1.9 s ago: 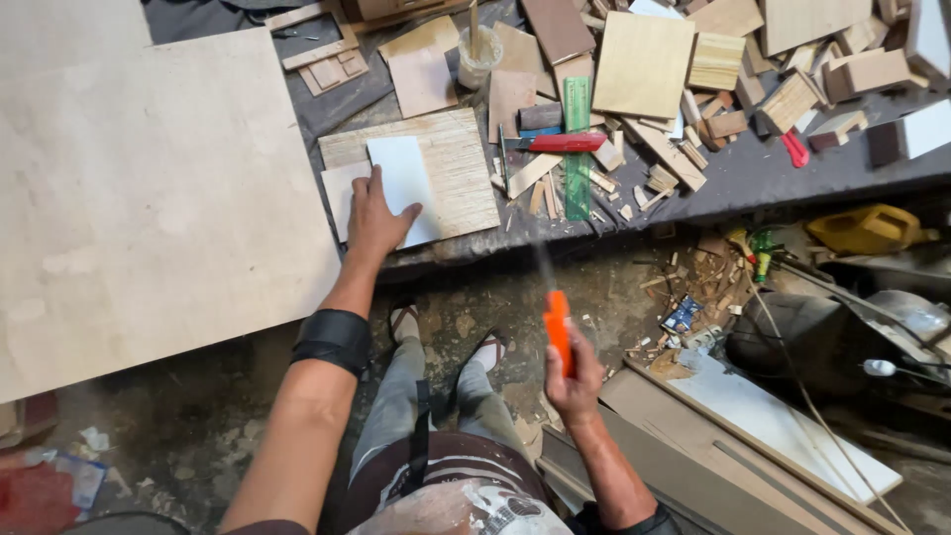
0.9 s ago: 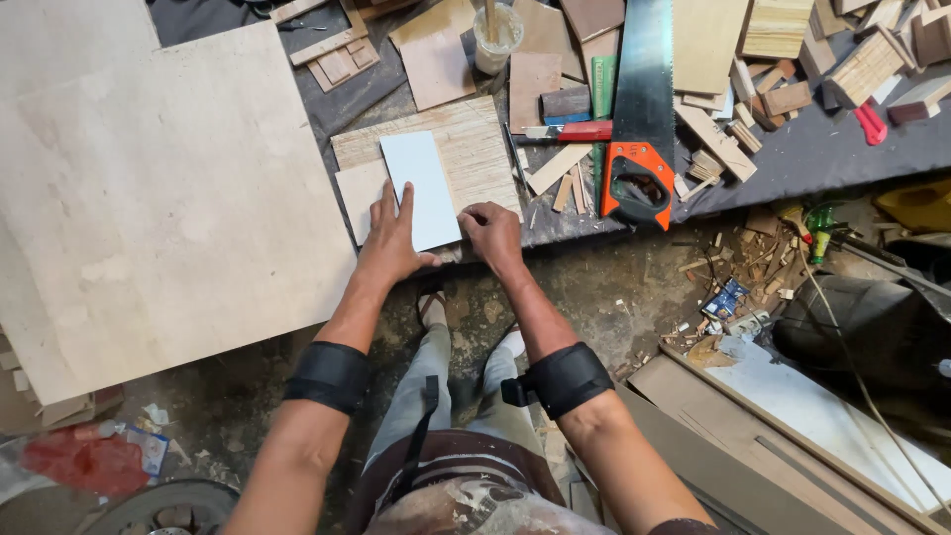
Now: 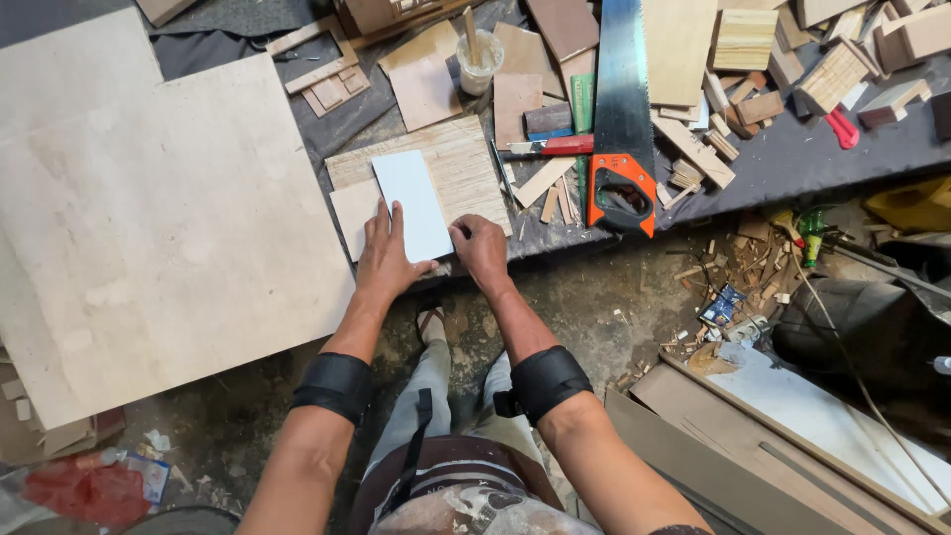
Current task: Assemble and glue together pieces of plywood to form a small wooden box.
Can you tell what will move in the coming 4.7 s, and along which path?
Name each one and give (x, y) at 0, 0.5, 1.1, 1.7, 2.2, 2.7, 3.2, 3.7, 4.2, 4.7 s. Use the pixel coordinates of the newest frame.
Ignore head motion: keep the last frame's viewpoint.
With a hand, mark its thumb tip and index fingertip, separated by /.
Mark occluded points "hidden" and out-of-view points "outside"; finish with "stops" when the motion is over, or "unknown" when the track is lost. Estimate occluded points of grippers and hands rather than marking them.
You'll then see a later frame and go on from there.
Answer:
hand saw with orange handle: (623, 110) (623, 110) (623, 110) (623, 110) (623, 110) (623, 110) (616, 103) (626, 108) (536, 247) (454, 288)
left hand: (434, 270)/(391, 203) (435, 269)/(392, 203) (434, 268)/(391, 201) (432, 266)/(390, 200) (436, 266)/(390, 200) (425, 263)/(394, 198) (421, 263)/(391, 198) (423, 233)/(397, 196) (415, 195)/(397, 168) (408, 189)/(391, 156)
right hand: (451, 227)/(456, 224) (450, 228)/(455, 225) (450, 226)/(454, 223) (449, 225)/(454, 223) (448, 226)/(452, 224) (584, 227)/(611, 206) (580, 225)/(605, 201) (607, 200)/(631, 195) (563, 392)/(580, 366) (506, 386)/(516, 363)

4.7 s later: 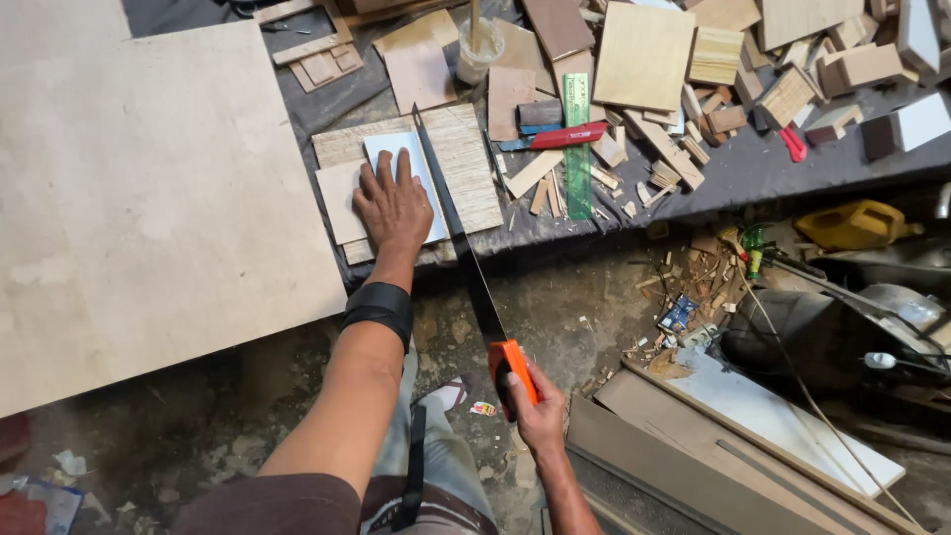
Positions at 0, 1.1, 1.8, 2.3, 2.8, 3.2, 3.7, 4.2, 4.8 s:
hand saw with orange handle: (473, 276) (471, 272) (468, 252) (460, 234) (458, 227) (462, 251) (455, 235) stops
left hand: (417, 184)/(402, 150) (423, 179)/(406, 143) (428, 179)/(411, 141) (427, 179)/(413, 139) (427, 179)/(412, 138) (426, 181)/(411, 142) (426, 180)/(410, 139) (427, 179)/(411, 139) (413, 170)/(429, 123)
right hand: (514, 377)/(521, 356) (513, 391)/(518, 373) (513, 365)/(519, 346) (504, 343)/(508, 327) (502, 341)/(507, 322) (503, 362)/(509, 343) (499, 348)/(503, 327) stops

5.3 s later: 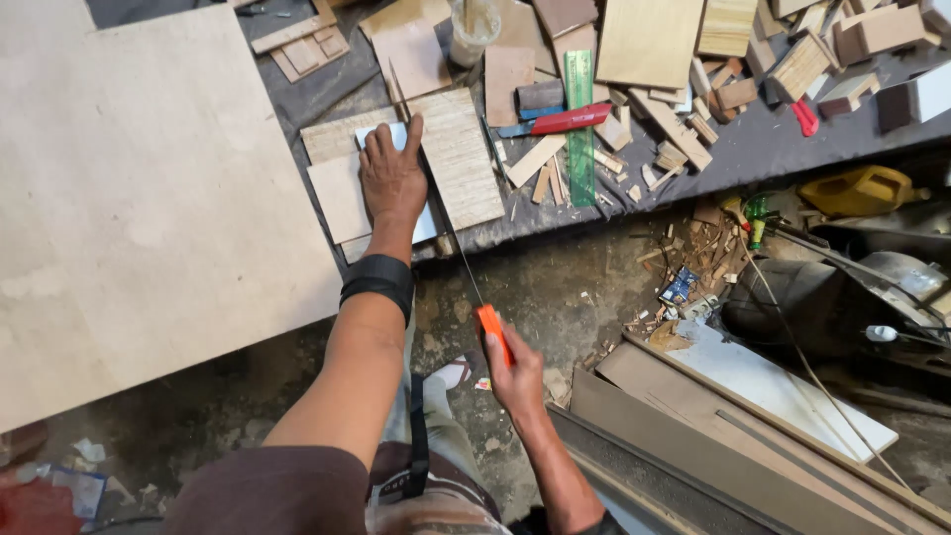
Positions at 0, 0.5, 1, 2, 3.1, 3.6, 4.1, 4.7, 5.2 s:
hand saw with orange handle: (449, 226) (453, 230) (460, 244) (474, 280) (464, 255) (456, 238) (457, 234) (468, 269) (468, 263)
right hand: (492, 343)/(497, 325) (496, 337)/(498, 319) (504, 360)/(505, 344) (516, 388)/(520, 366) (510, 369)/(511, 351) (510, 360)/(512, 342) (503, 348)/(503, 340) (515, 380)/(517, 361) (514, 374)/(516, 359)

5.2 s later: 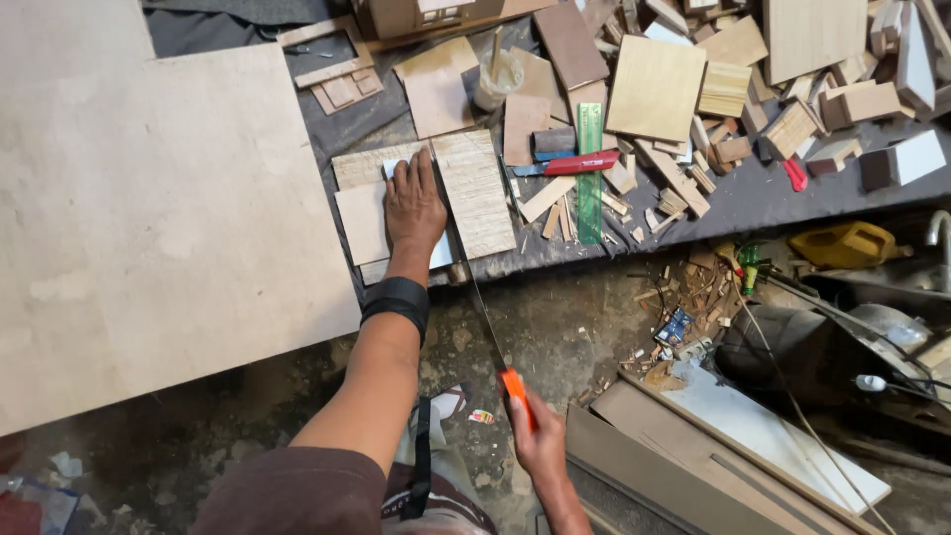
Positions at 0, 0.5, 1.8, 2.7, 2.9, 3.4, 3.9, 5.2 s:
hand saw with orange handle: (475, 291) (480, 294) (469, 248) (466, 266) (463, 251) (464, 246) (464, 245) (472, 268)
right hand: (517, 400)/(519, 385) (519, 405)/(520, 386) (510, 350)/(510, 335) (507, 375)/(509, 359) (505, 356)/(508, 340) (505, 355)/(505, 342) (506, 350)/(508, 335) (513, 371)/(512, 362)

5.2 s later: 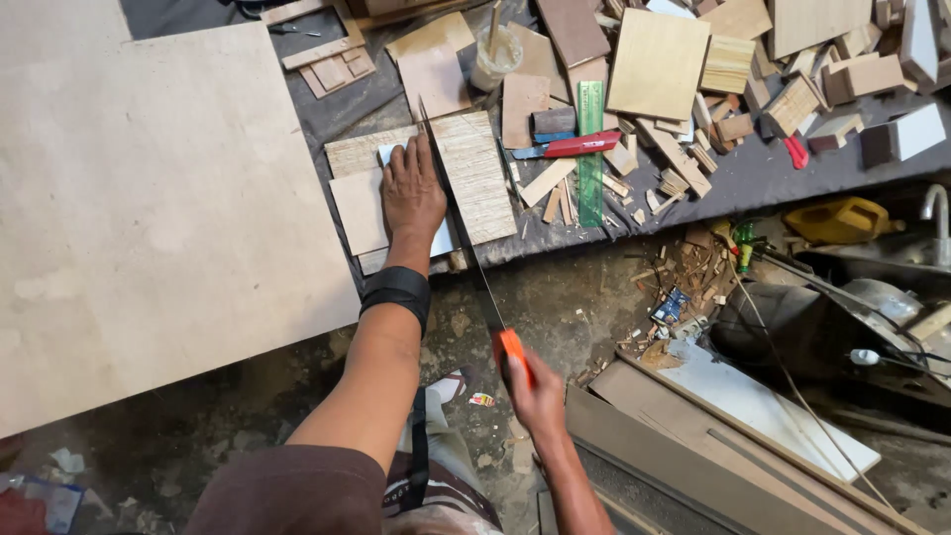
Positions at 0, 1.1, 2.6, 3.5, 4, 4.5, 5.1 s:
hand saw with orange handle: (471, 254) (458, 218) (460, 219) (461, 226) (459, 226) (457, 227) (457, 237)
right hand: (514, 359)/(513, 349) (502, 328)/(502, 312) (500, 329)/(502, 314) (501, 333)/(501, 318) (497, 333)/(500, 316) (498, 331)/(498, 315) (499, 348)/(499, 335)

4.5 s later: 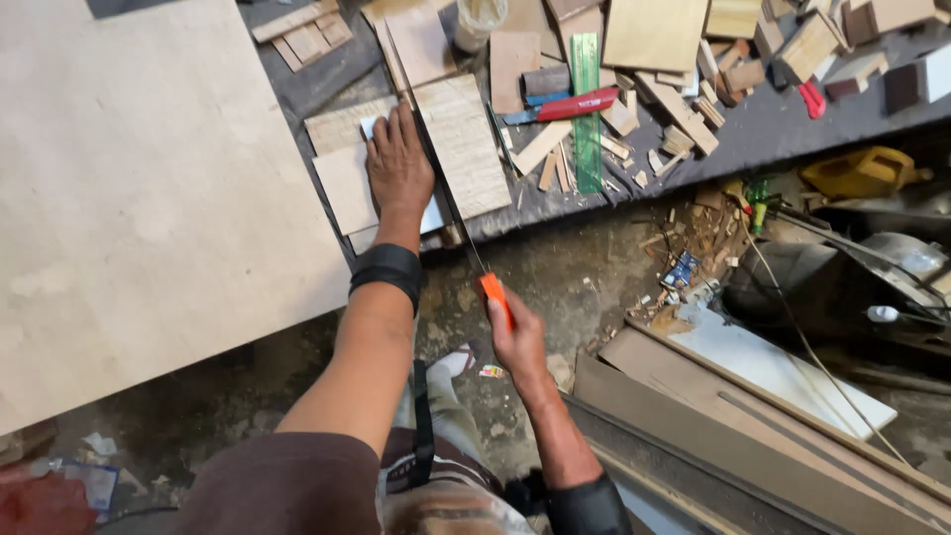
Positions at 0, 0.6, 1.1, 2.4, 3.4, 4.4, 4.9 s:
hand saw with orange handle: (449, 196) (450, 207) (458, 216) (453, 195) (482, 275) (455, 198) (460, 199)
left hand: (410, 153)/(400, 102) (408, 148)/(397, 100) (410, 155)/(403, 105) (417, 145)/(402, 95) (420, 144)/(407, 99) (415, 137)/(402, 91) (418, 135)/(405, 89)
right hand: (495, 302)/(495, 286) (497, 319)/(497, 306) (504, 326)/(506, 307) (501, 307)/(502, 291) (526, 381)/(526, 363) (505, 317)/(504, 304) (502, 300)/(505, 282)

